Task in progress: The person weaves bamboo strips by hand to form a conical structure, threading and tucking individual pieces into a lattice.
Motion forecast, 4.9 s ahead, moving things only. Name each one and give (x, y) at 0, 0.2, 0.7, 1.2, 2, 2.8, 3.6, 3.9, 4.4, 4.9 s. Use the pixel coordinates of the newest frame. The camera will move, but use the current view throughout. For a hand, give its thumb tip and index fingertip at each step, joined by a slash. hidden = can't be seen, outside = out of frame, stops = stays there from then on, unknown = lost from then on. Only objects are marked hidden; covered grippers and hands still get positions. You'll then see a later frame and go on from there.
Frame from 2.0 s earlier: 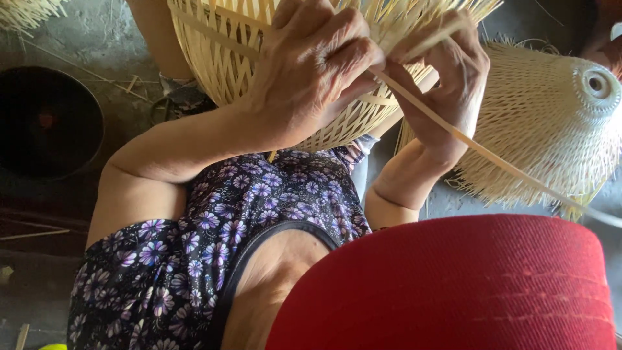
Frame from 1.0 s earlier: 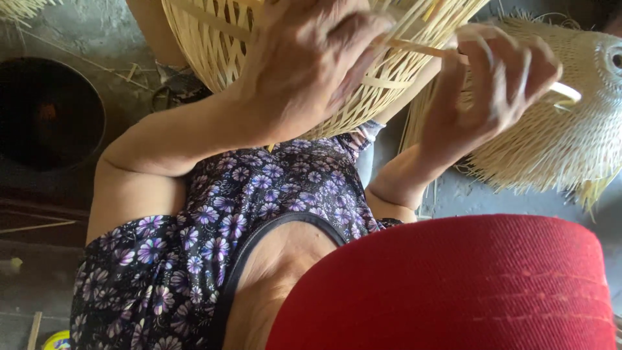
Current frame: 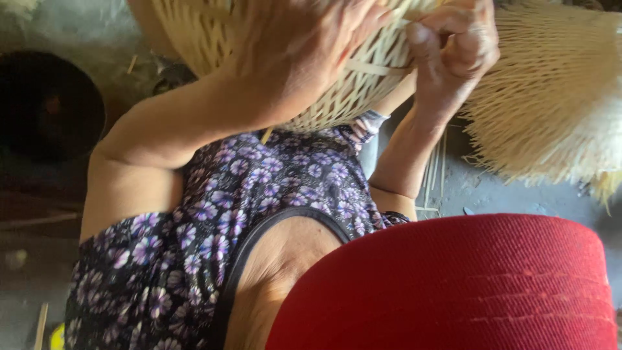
open-lattice woven bamboo basket: (287, 34) (252, 27) (305, 3) outside outside outside outside (282, 24) (296, 41) (300, 23)
long flat bamboo weaving strip: (413, 17) (409, 24) (400, 40) (398, 48) (395, 45) (396, 47) (395, 40) (380, 62) (405, 32) (410, 30)
left hand: (374, 22)/outside (376, 26)/outside (373, 21)/(355, 25) (374, 25)/(357, 17) (382, 24)/(367, 14) (376, 26)/(363, 13) (372, 27)/(365, 13) (363, 48)/(350, 28) (309, 55)/(316, 7) (327, 87)/(338, 45)
right hand: (403, 19)/(423, 28) (396, 26)/(406, 21) (393, 44)/(407, 39) (388, 47)/(405, 38) (386, 49)/(405, 40) (387, 51)/(404, 43) (389, 46)/(404, 41) (374, 65)/(384, 60) (400, 25)/(419, 24) (412, 24)/(424, 25)

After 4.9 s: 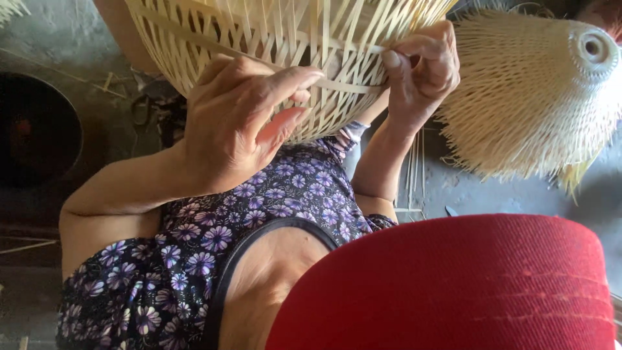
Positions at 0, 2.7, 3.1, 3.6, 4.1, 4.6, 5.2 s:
open-lattice woven bamboo basket: (282, 49) (295, 22) (322, 30) (280, 49) (280, 51) (276, 51) (292, 59)
long flat bamboo weaving strip: (384, 51) (455, 41) (439, 38) (444, 54) (436, 26) (442, 78) (480, 122)
left hand: (309, 106)/(316, 70) (112, 13)/outside unknown
right hand: (385, 46)/(396, 46) (389, 65)/(430, 40) (438, 44)/(462, 16) (360, 30)/(375, 4) (350, 37)/(366, 15) (327, 50)/(342, 13) (336, 56)/(356, 30)

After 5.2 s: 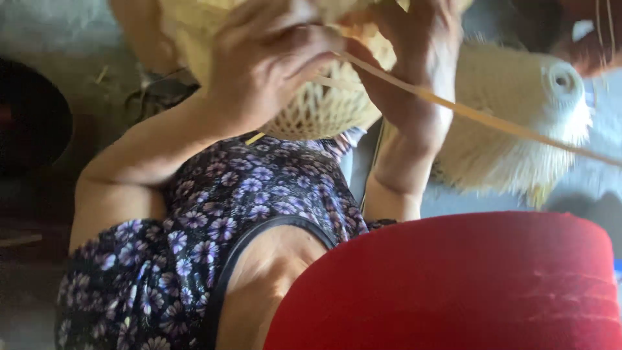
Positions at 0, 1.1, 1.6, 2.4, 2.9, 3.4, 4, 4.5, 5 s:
open-lattice woven bamboo basket: (301, 49) (289, 40) (293, 49) (306, 59) (302, 55) (308, 45) (307, 50) (309, 45) (329, 42)
long flat bamboo weaving strip: (471, 115) (478, 45) (379, 39) (392, 40) (387, 32) (386, 29) (387, 36) (387, 27) (407, 47)
left hand: (331, 62)/(325, 49) (313, 28)/(315, 10) (317, 18)/(301, 15) (309, 170)/(306, 87) (294, 186)/(287, 83) (290, 177)/(269, 66) (278, 179)/(272, 67) (286, 178)/(268, 72) (293, 179)/(287, 46)
right hand: (342, 50)/(362, 26) (366, 37)/(403, 27) (371, 30)/(385, 37) (391, 33)/(406, 39) (389, 32)/(399, 33) (389, 27)/(402, 30) (392, 32)/(404, 35) (392, 26)/(404, 30) (407, 45)/(416, 49)

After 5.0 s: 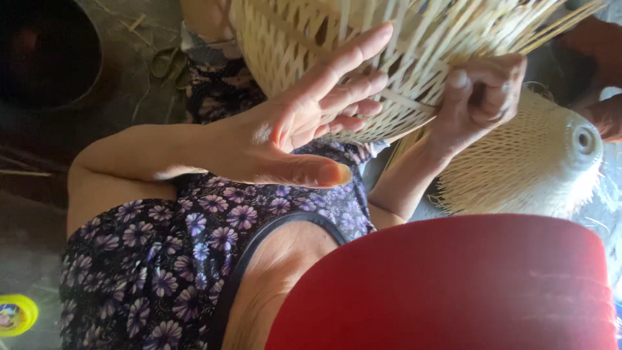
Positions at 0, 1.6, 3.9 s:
open-lattice woven bamboo basket: (369, 49) (349, 44) (320, 52)
long flat bamboo weaving strip: (447, 68) (423, 57) (405, 48)
left hand: (321, 178)/(341, 42) (281, 158)/(293, 19) outside/(270, 8)
right hand: (449, 66)/(455, 73) (429, 57)/(440, 61) (417, 49)/(431, 50)

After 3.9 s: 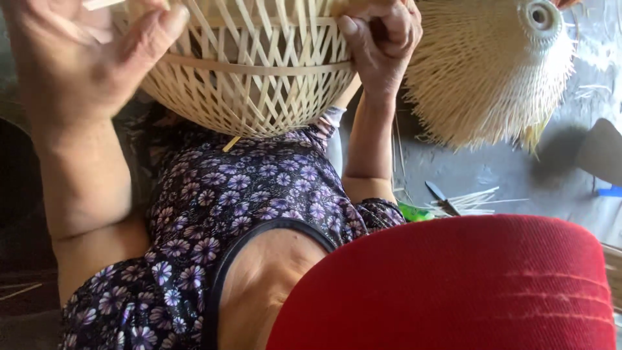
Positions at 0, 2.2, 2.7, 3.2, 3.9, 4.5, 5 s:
open-lattice woven bamboo basket: (248, 49) (282, 19) (262, 45) (275, 44) (273, 43) (273, 48) (266, 48)
long flat bamboo weaving strip: (332, 21) hidden (354, 31) (357, 33) stops
right hand: (345, 18)/(358, 16) outside/(395, 5) (355, 32)/(368, 33) (361, 28)/(374, 33) (361, 21)/(371, 27) (367, 25)/(376, 28) (366, 24)/(374, 27)

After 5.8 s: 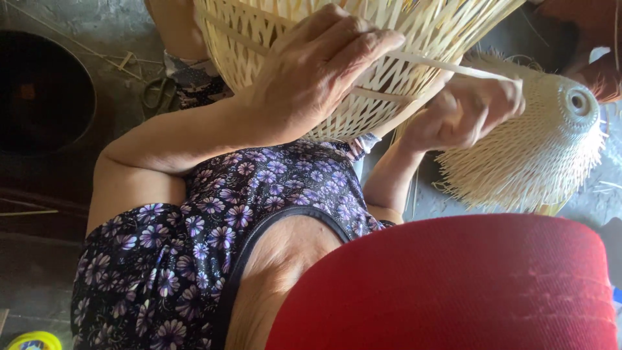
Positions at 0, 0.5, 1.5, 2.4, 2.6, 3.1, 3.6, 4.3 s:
open-lattice woven bamboo basket: (335, 49) (319, 55) (316, 53) (315, 53) (312, 54) (315, 53) (316, 54) (317, 58)
long flat bamboo weaving strip: (466, 71) (497, 83) (493, 104) (485, 99) (482, 114) (485, 107) (493, 112) (501, 72)
left hand: (369, 62)/(385, 34) (382, 57)/(388, 46) (381, 55)/(383, 51) (380, 57)/(375, 53) (382, 53)/(375, 50) (382, 53)/(376, 51) (401, 64)/(374, 49) (378, 48)/(376, 40)
right hand: (449, 86)/(446, 81) (431, 59)/(449, 46) (413, 53)/(431, 36) (393, 52)/(419, 42) (388, 52)/(414, 35) (383, 51)/(404, 37) (387, 55)/(411, 43) (381, 68)/(407, 47)

